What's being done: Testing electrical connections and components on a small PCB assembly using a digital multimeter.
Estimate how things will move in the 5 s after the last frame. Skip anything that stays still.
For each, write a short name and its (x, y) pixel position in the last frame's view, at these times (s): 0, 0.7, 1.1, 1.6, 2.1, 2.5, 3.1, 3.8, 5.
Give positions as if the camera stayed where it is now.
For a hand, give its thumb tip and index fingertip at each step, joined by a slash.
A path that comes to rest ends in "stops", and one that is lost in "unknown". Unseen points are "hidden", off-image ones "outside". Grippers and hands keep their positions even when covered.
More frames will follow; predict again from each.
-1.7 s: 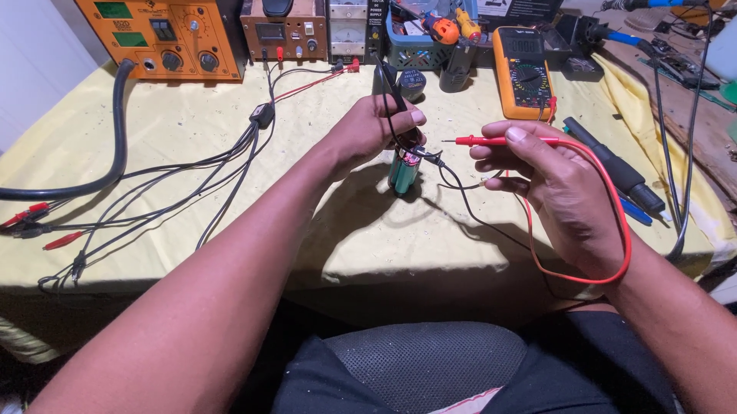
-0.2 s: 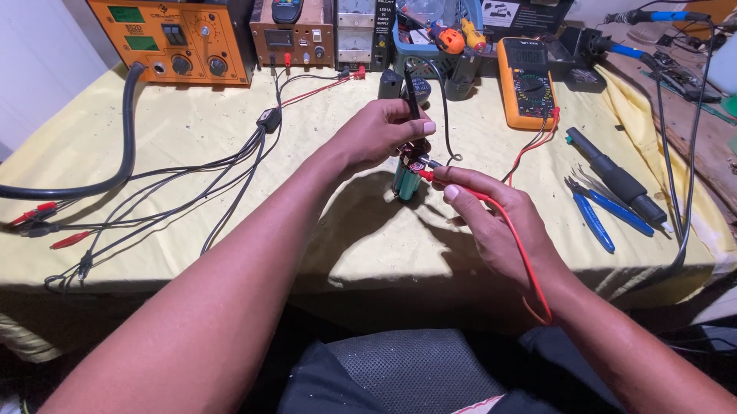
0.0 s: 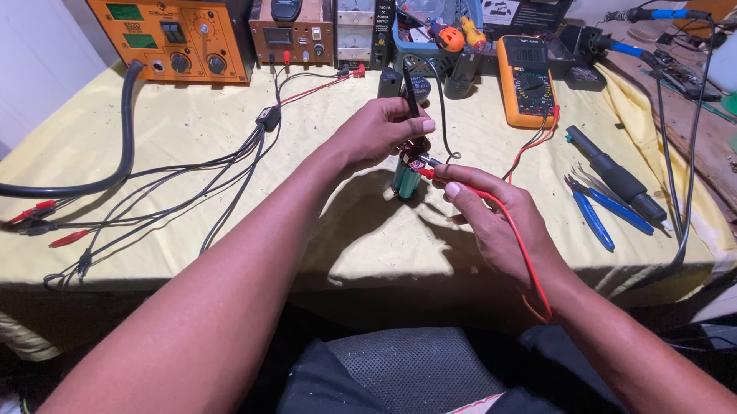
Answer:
red multimeter probe: (443, 179) (442, 178) (444, 178) (444, 178) (507, 209) (531, 177) (496, 167) (480, 156) (459, 153)
black multimeter probe: (412, 105) (411, 104) (411, 105) (409, 104) (376, 118) (377, 169) (382, 173) (387, 180) (384, 181)
left hand: (440, 125)/(435, 129) (437, 126)/(433, 129) (437, 125)/(433, 128) (437, 126)/(433, 129) (414, 115)/(419, 105) (410, 158)/(412, 145) (414, 164)/(416, 148) stops
right hand: (448, 187)/(435, 167) (448, 184)/(435, 167) (449, 183)/(436, 165) (450, 185)/(436, 166) (552, 199)/(525, 198) (568, 175)/(534, 164) (501, 167)/(482, 155) (484, 156)/(468, 146) (465, 148)/(451, 141)

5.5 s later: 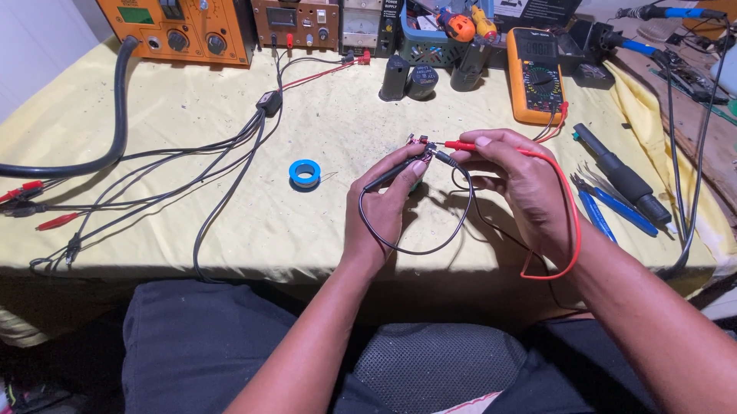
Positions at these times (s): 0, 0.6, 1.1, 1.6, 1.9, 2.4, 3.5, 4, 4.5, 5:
red multimeter probe: (470, 146) (465, 138) (462, 137) (451, 132) (448, 131) (448, 134) (447, 140) (477, 129) (483, 143) (464, 130)
black multimeter probe: (391, 173) (391, 173) (391, 174) (391, 173) (390, 173) (391, 175) (391, 175) (375, 158) (385, 152) (389, 166)
left hand: (422, 159)/(421, 143) (421, 158)/(421, 142) (420, 160)/(420, 143) (423, 160)/(421, 143) (423, 160)/(421, 141) (423, 161)/(422, 143) (421, 163)/(421, 146) (412, 146)/(414, 139) (419, 145)/(423, 138) (422, 159)/(428, 146)
right hand: (477, 142)/(459, 135) (466, 135)/(451, 126) (461, 131)/(444, 125) (447, 129)/(430, 121) (443, 127)/(425, 120) (445, 130)/(428, 122) (450, 131)/(430, 129) (491, 124)/(469, 120) (494, 138)/(475, 135) (476, 123)/(454, 123)

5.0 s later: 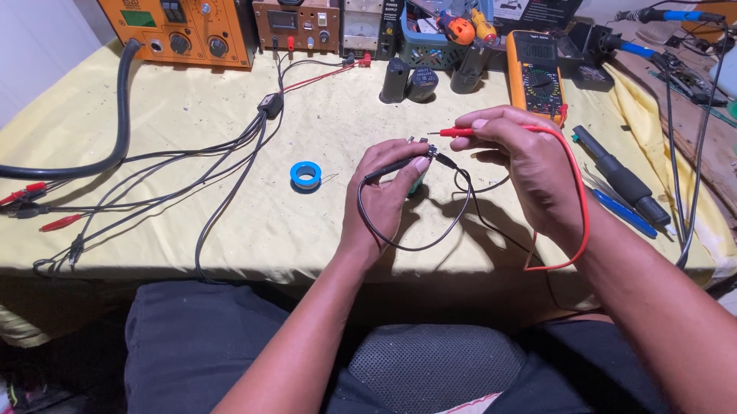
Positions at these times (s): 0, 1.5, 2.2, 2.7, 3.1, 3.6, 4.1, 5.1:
red multimeter probe: (464, 132) (439, 137) (439, 136) (439, 136) (439, 136) (439, 136) (479, 107) (507, 186)
black multimeter probe: (390, 168) (393, 171) (393, 170) (392, 170) (392, 170) (391, 171) (391, 171) (372, 211)
left hand: (423, 161)/(428, 148) (423, 159)/(425, 144) (423, 159)/(426, 144) (423, 160)/(426, 144) (423, 159)/(425, 143) (422, 159)/(426, 143) (424, 156)/(424, 141) (396, 194)/(392, 175)
right hand: (476, 126)/(455, 125) (455, 125)/(435, 128) (456, 124)/(435, 126) (456, 126)/(437, 126) (456, 126)/(435, 127) (456, 125)/(434, 126) (493, 97)/(471, 92) (496, 179)/(488, 168)

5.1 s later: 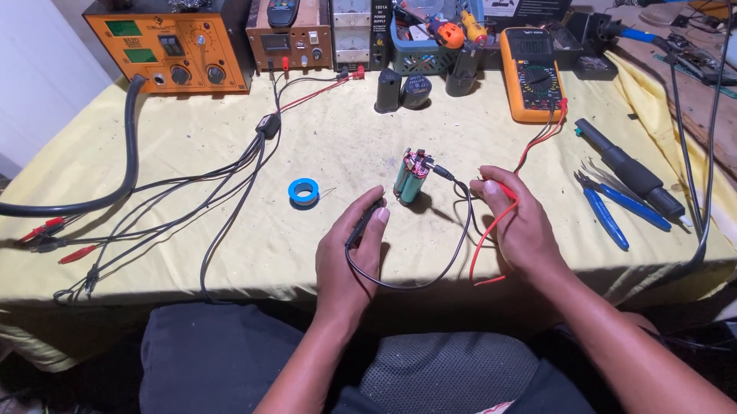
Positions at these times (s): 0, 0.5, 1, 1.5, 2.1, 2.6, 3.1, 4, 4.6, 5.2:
red multimeter probe: (502, 187) (523, 138) (474, 213) (559, 148) (538, 168) stops
black multimeter probe: (363, 224) (357, 229) (436, 224) (532, 154) (513, 169) stops
left hand: (384, 206)/(381, 187) (378, 210)/(389, 192) (438, 267)/(426, 171) (388, 243)/(379, 202) (410, 217)/(382, 172) (416, 194)/(396, 164) (417, 188)/(401, 166) (413, 203)/(405, 169) (415, 196)/(402, 166) (410, 204)/(398, 169)
right hand: (489, 182)/(483, 171) (504, 145)/(489, 122) (434, 248)/(440, 210) (547, 167)/(535, 148) (545, 180)/(523, 160) (543, 183)/(521, 159) (541, 183)/(520, 157) (533, 182)/(519, 159) (533, 183)/(520, 159) (542, 180)/(526, 152)

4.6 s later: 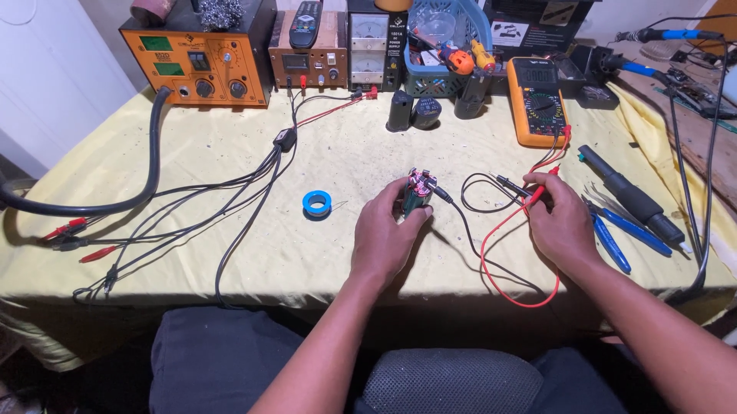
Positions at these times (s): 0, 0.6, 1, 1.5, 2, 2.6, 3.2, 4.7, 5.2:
red multimeter probe: (541, 189) (543, 186) (530, 190) (527, 193) (612, 124) (639, 180) (603, 177) (622, 185) (622, 185)
black multimeter probe: (515, 187) (517, 186) (515, 185) (514, 187) (600, 123) (638, 210) hidden (627, 228) (627, 228)
right hand: (536, 204)/(524, 180) (545, 201)/(530, 174) (542, 197)/(533, 175) (533, 200)/(530, 195) (624, 139)/(613, 138) (658, 195)/(654, 172) (626, 185)/(611, 160) (487, 231)/(466, 225) (485, 234)/(467, 227)

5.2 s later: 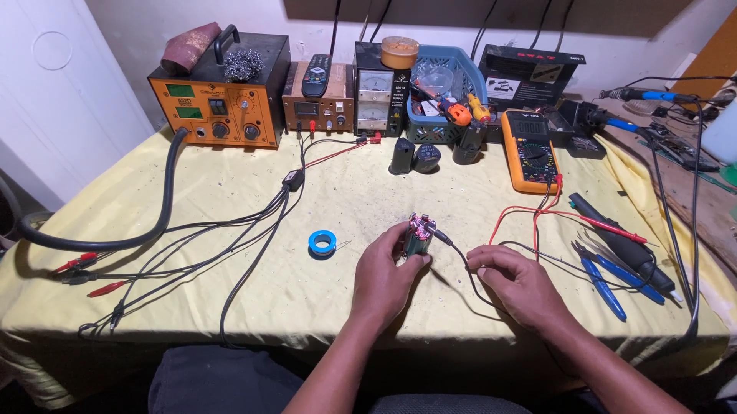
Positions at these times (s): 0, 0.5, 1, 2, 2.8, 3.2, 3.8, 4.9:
right hand: (484, 272)/(467, 265) (480, 272)/(466, 266) (480, 271)/(465, 264) (477, 256)/(466, 246) (431, 240)/(426, 226) (432, 237)/(425, 229) (431, 234)/(427, 228) (436, 229)/(425, 223)

